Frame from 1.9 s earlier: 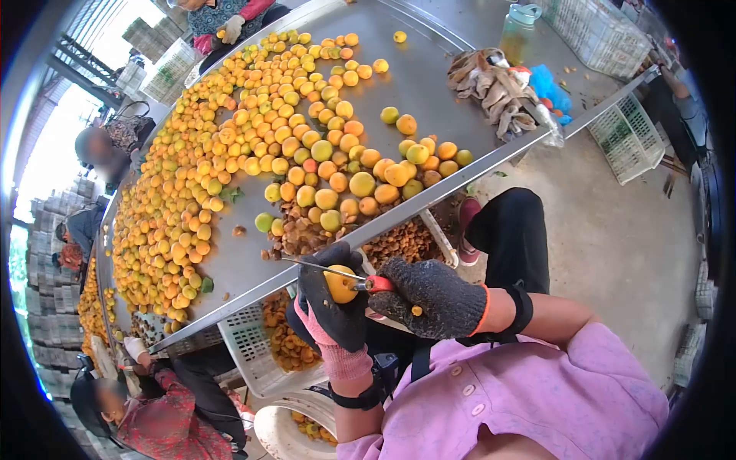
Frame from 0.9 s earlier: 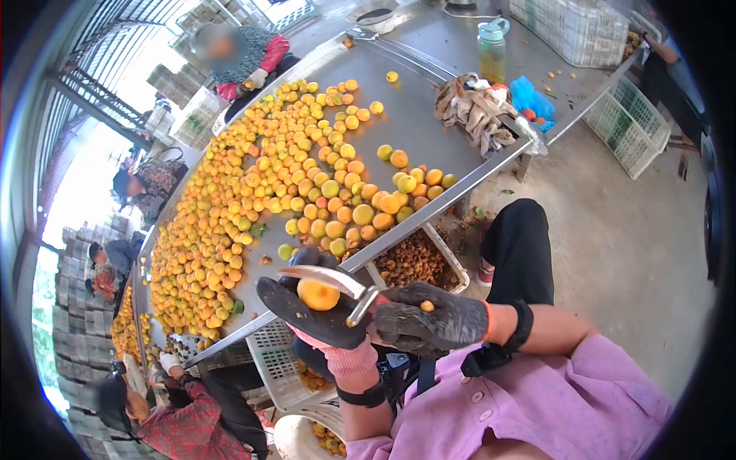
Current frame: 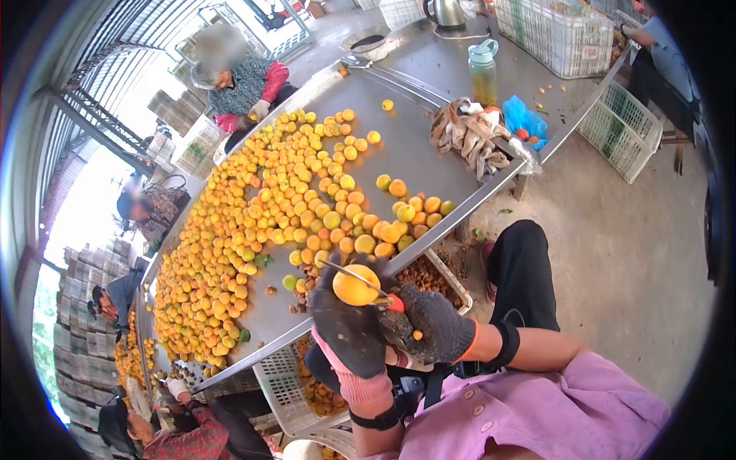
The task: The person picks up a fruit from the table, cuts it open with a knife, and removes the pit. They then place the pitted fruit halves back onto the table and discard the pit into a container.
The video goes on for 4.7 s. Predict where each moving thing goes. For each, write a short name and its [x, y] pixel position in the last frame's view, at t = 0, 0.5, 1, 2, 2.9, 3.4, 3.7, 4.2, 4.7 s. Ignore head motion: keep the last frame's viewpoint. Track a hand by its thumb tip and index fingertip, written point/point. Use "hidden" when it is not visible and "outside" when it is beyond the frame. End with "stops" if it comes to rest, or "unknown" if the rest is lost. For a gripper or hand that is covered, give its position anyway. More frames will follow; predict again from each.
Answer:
red-handled curved knife: [382, 297] [389, 298] [386, 295] [334, 251] [340, 214] [325, 212] [338, 177] [374, 203] [377, 205]
yellow-orange apricot: [357, 285] [363, 291] [352, 282] [312, 247] [298, 243] [320, 241] [317, 237] [323, 224] [330, 227]
brown apricot pit: hidden hidden hidden hidden hidden hidden [316, 229] [324, 221] [330, 218]
left hand: [317, 298]/[344, 260] [365, 301]/[344, 269] [358, 296]/[342, 269] [315, 247]/[314, 231] [285, 239]/[297, 225] [333, 246]/[316, 222] [330, 233]/[316, 221] [329, 221]/[324, 208] [339, 227]/[328, 212]
right hand: [382, 333]/[379, 302] [402, 340]/[382, 297] [398, 342]/[381, 313] [357, 273]/[357, 249] [346, 240]/[343, 224] [326, 233]/[332, 227] [329, 197]/[332, 193] [343, 212]/[346, 203] [349, 217]/[351, 211]

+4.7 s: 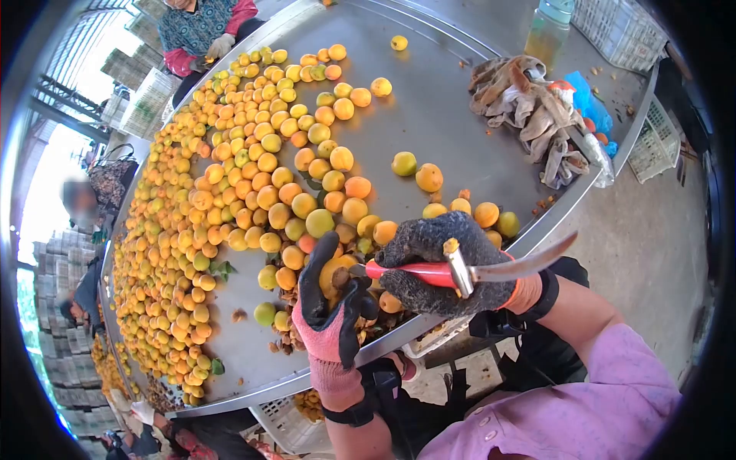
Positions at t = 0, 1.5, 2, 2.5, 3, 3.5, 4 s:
red-handled curved knife: [459, 273] [437, 180] [426, 246] [447, 156] [403, 189] [368, 418] [461, 457]
yellow-orange apricot: [337, 279] [348, 282] [334, 293] [271, 421] hidden hidden hidden
green apricot: [266, 313] [266, 313] [266, 313] [266, 313] [252, 304] [338, 428] [435, 450]
left hand: [355, 284]/[327, 244] [369, 287]/[356, 255] [334, 288]/[317, 266] [250, 409]/[228, 402] [252, 307]/[243, 289] [337, 446]/[333, 403] outside/[442, 432]
right hand: [395, 298]/[396, 279] [387, 227]/[382, 224] [378, 274]/[376, 252] [411, 223]/[416, 217] [386, 245]/[385, 204] [401, 441]/[393, 420] outside/[475, 451]

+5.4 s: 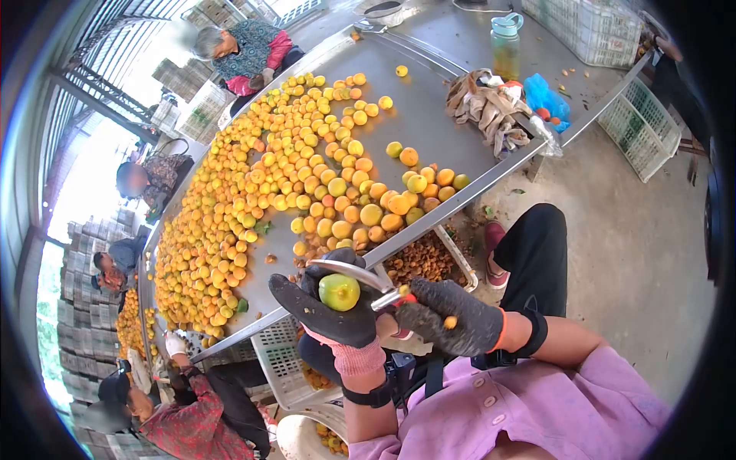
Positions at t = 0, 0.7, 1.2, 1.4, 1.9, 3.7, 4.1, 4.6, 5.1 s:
red-handled curved knife: [391, 296] [386, 284] [402, 279] [406, 274] [402, 278] [345, 175] [307, 186] [348, 152] [375, 141]
green apricot: [339, 291] [361, 276] [374, 264] [379, 264] [366, 269] [287, 208] [310, 210] [320, 209] [329, 199]
left hand: [313, 294]/[304, 264] [303, 265]/[354, 242] [368, 273]/[367, 232] [388, 271]/[362, 230] [351, 286]/[353, 233] [271, 208]/[284, 194] [323, 210]/[297, 197] [326, 199]/[317, 188] [338, 184]/[332, 177]
right hand: [403, 320]/[391, 312] [402, 328]/[399, 292] [398, 309]/[391, 253] [420, 320]/[398, 266] [420, 316]/[390, 282] [345, 196]/[345, 183] [306, 209]/[308, 189] [347, 167]/[355, 165] [353, 165]/[363, 153]

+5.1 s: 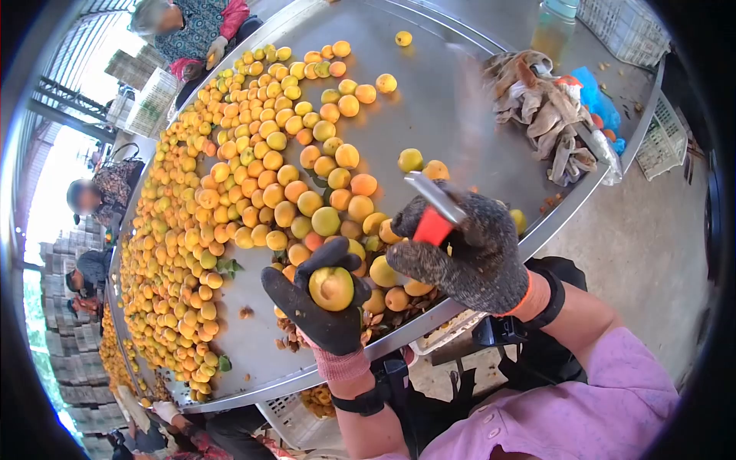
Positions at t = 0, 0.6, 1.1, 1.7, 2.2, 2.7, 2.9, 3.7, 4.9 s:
red-handled curved knife: [437, 201] [475, 220] [460, 273] [433, 228] [372, 349] [409, 334] [398, 298] [459, 228] [460, 213]
green apricot: [331, 287] [353, 291] [348, 296] [358, 304] [343, 282] [346, 287] [351, 289] [361, 290] [318, 325]
left hand: [349, 268]/[331, 247] [383, 282]/[313, 242] [369, 277]/[309, 251] [380, 288]/[333, 261] [316, 263]/[351, 261] [366, 275]/[315, 245] [338, 268]/[322, 242] [380, 274]/[360, 251] [339, 315]/[332, 297]
right hand: [393, 259]/[409, 226] [416, 253]/[410, 242] [402, 294]/[401, 279] [385, 267]/[397, 261] [356, 324]/[356, 309] [388, 320]/[374, 308] [389, 287]/[382, 276] [415, 228]/[431, 221] [434, 218]/[450, 200]

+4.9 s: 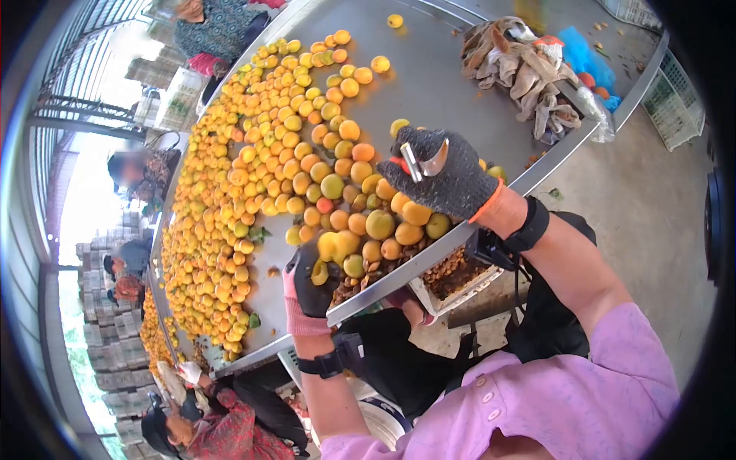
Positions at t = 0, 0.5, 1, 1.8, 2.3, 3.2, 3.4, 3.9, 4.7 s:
red-handled curved knife: [411, 164] [413, 165] [377, 140] [366, 315] [414, 398] [392, 408] [406, 394] [425, 380] [425, 373]
green apricot: [321, 269] [318, 375] hidden hidden hidden hidden hidden hidden hidden
small red-orange apricot: [324, 206] [324, 206] [325, 244] [332, 352] [394, 397] [344, 406] [360, 401] [414, 393] [407, 380]
left hand: [334, 258]/[328, 242] [295, 364]/[275, 364] [333, 210]/[310, 204] [304, 357]/[321, 320] [369, 397]/[387, 366] [299, 425]/[312, 369] [303, 416]/[348, 360] [368, 413]/[408, 353] [386, 392]/[390, 352]
right hand: [386, 169]/[403, 155] [395, 200]/[409, 177] [386, 162]/[397, 141] [384, 345]/[380, 323] [417, 422]/[433, 396] [403, 437]/[402, 417] [420, 417]/[430, 398] [442, 409]/[442, 387] [450, 398]/[438, 368]

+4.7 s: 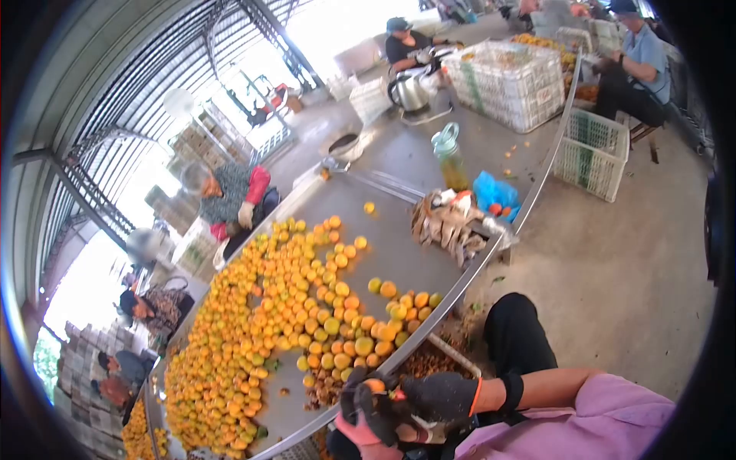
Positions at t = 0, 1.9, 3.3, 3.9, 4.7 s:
red-handled curved knife: [389, 394] [437, 349] [356, 341] [406, 318] [419, 317]
left hand: [359, 385]/[362, 372] [358, 379]/[359, 366] [322, 430]/[301, 424] [439, 437]/[410, 424] [353, 410]/[385, 412]
right hand: [410, 411]/[397, 392] [408, 369]/[404, 362] [360, 352]/[370, 354] [409, 341]/[410, 337] [423, 342]/[435, 333]

